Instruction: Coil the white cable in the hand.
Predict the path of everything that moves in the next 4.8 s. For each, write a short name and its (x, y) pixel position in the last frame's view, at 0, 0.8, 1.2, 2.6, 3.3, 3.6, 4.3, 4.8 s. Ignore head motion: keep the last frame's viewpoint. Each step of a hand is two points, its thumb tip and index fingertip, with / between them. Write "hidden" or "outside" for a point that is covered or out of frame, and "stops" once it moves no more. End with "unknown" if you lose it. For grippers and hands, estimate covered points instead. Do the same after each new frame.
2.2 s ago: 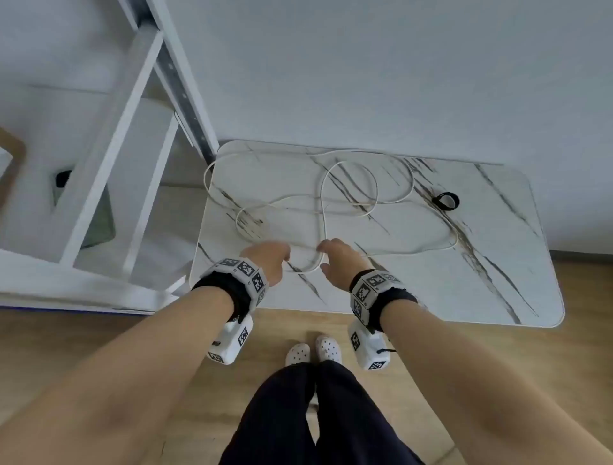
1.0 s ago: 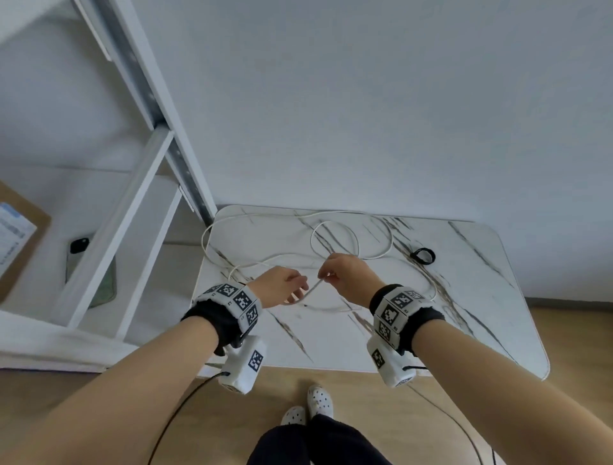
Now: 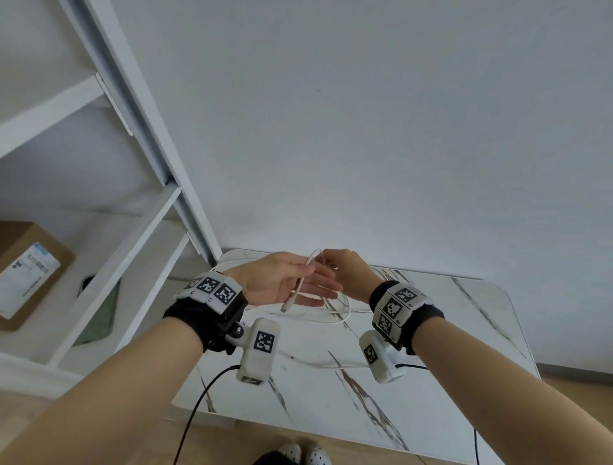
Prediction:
white cable: (316, 292) (297, 278) (291, 277) (310, 273) (286, 260) (282, 248) (279, 236) (290, 219)
left hand: (317, 268)/(335, 278) (264, 179)/(274, 171) (269, 189)/(283, 187) (293, 224)/(302, 250) (279, 197)/(300, 211) (269, 181)/(291, 184) (230, 165)/(250, 166) (236, 162)/(251, 162)
right hand: (321, 267)/(317, 276) (308, 298)/(303, 295) (305, 281)/(295, 280) (302, 236)/(303, 233) (298, 240)/(292, 237) (281, 260)/(280, 258) (302, 262)/(292, 257) (319, 233)/(310, 235)

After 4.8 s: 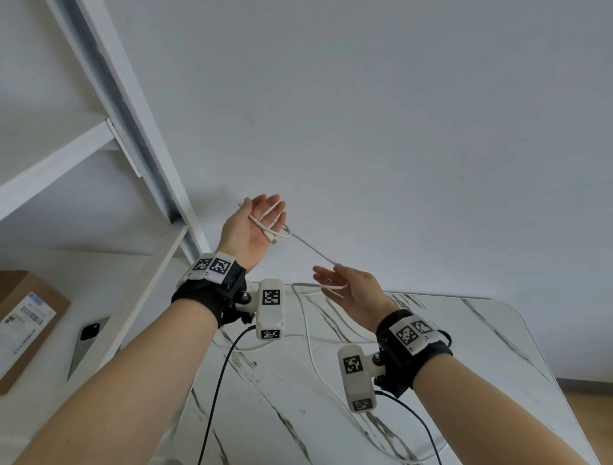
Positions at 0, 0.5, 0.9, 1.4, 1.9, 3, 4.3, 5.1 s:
white cable: (306, 254) (297, 264) (288, 278) (285, 273) (298, 286) (283, 238) (299, 275) (305, 242)
left hand: (249, 199)/(266, 199) (255, 194)/(275, 203) (283, 219)/(293, 237) (297, 233)/(303, 256) (304, 255)/(275, 267) (252, 190)/(248, 206) (312, 248)/(314, 276) (291, 206)/(284, 214)
right hand: (336, 266)/(328, 269) (323, 271)/(323, 277) (311, 272)/(307, 274) (305, 259)/(300, 263) (324, 239)/(319, 241) (322, 278)/(320, 282) (324, 255)/(320, 251) (319, 268)/(312, 266)

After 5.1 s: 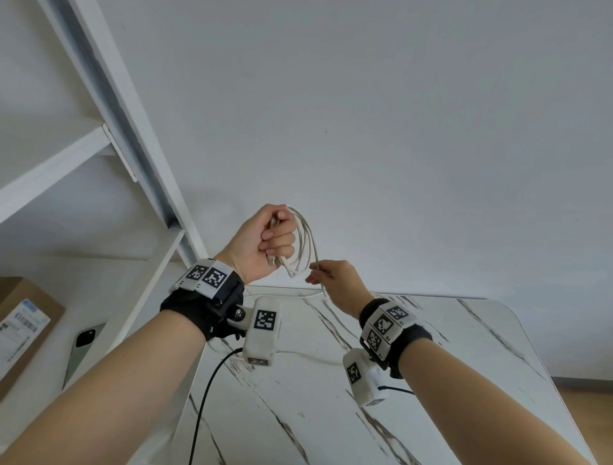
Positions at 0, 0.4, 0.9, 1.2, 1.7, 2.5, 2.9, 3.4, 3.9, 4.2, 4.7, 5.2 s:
white cable: (302, 244) (271, 233) (275, 245) (292, 254) (304, 273) (312, 282) (315, 270) (329, 251) (296, 215) (295, 222) (294, 252) (300, 274)
left hand: (288, 209)/(281, 217) (254, 201)/(245, 205) (267, 212)/(269, 220) (284, 223)/(286, 229) (318, 254)/(325, 260) (319, 246)/(314, 261) (319, 235)/(295, 250) (326, 203)/(310, 220) (280, 175)/(286, 184) (292, 186)/(296, 198) (313, 224)/(312, 242) (314, 253)/(313, 269)
right hand: (316, 270)/(309, 268) (316, 282)/(316, 281) (310, 283)/(302, 283) (325, 273)/(310, 277) (311, 277)/(319, 268) (322, 250)/(319, 252) (331, 246)/(327, 248) (329, 277)/(326, 279) (329, 292)/(328, 296) (326, 285)/(315, 288) (321, 272)/(314, 275) (323, 259)/(319, 257)

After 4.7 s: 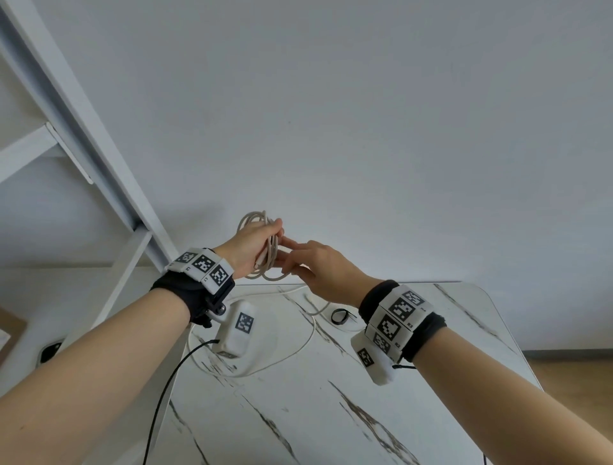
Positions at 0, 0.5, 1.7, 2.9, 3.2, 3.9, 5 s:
white cable: (264, 247) (271, 270) (269, 238) (266, 248) (275, 269) (294, 287) (270, 245)
left hand: (283, 218)/(282, 237) (286, 248)/(285, 264) (258, 192)/(258, 200) (271, 213)/(272, 225) (292, 242)/(288, 256) (296, 256)/(285, 272) (278, 211)/(291, 217)
right hand: (293, 266)/(287, 270) (293, 253)/(290, 251) (299, 294)/(296, 294) (295, 296)/(275, 300) (286, 291)/(284, 291) (314, 246)/(305, 241) (293, 296)/(283, 296)

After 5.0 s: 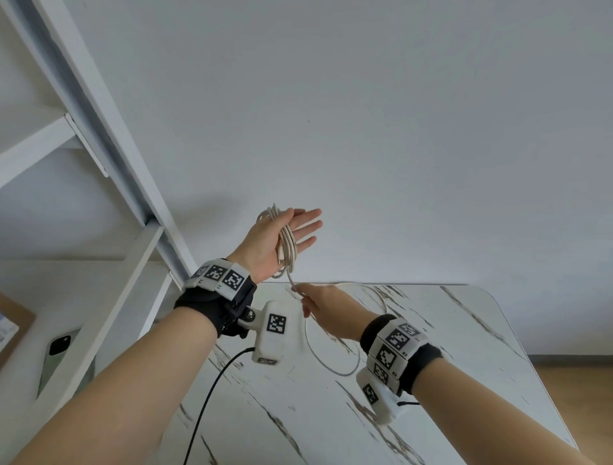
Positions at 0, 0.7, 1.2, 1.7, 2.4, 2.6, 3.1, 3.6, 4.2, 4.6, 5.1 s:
white cable: (284, 244) (288, 283) (301, 293) (299, 272) (282, 254) (273, 257) (282, 268) (278, 274) (287, 301) (295, 286) (287, 257)
left hand: (295, 210)/(308, 216) (312, 262)/(317, 284) (321, 262)/(314, 288) (315, 239)/(315, 252) (274, 218)/(282, 227) (274, 226)/(281, 237) (305, 252)/(309, 268) (301, 258)/(300, 276) (303, 277)/(295, 294) (293, 255)/(287, 269) (279, 218)/(279, 235)
right hand: (306, 295)/(295, 295) (305, 291)/(308, 291) (318, 256)/(316, 258) (322, 262)/(312, 267) (294, 313)/(288, 324) (299, 317)/(287, 312) (312, 303)/(302, 307) (317, 286)/(306, 287) (308, 259)/(305, 255) (306, 261)/(298, 263) (299, 297)/(295, 296)

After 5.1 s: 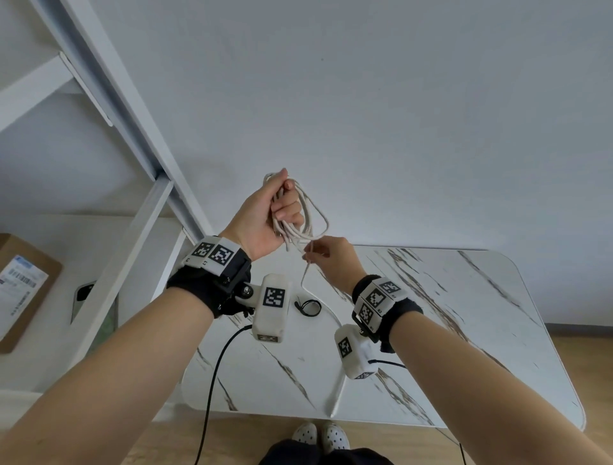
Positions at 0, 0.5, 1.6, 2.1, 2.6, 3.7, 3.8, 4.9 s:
white cable: (297, 214) (297, 199) (310, 239) (330, 232) (329, 197) (287, 229) (289, 234) (296, 281)
left hand: (288, 171)/(287, 189) (297, 170)/(293, 176) (332, 221)/(327, 234) (333, 190)/(324, 213) (317, 150)/(313, 171) (307, 204)/(309, 223) (311, 209)/(309, 230) (312, 260)/(300, 264)
right hand: (309, 255)/(305, 255) (331, 264)/(328, 259) (344, 225)/(345, 220) (352, 198)/(342, 195) (341, 244)/(326, 241) (307, 254)/(308, 251) (306, 252)/(306, 250) (317, 253)/(297, 233)

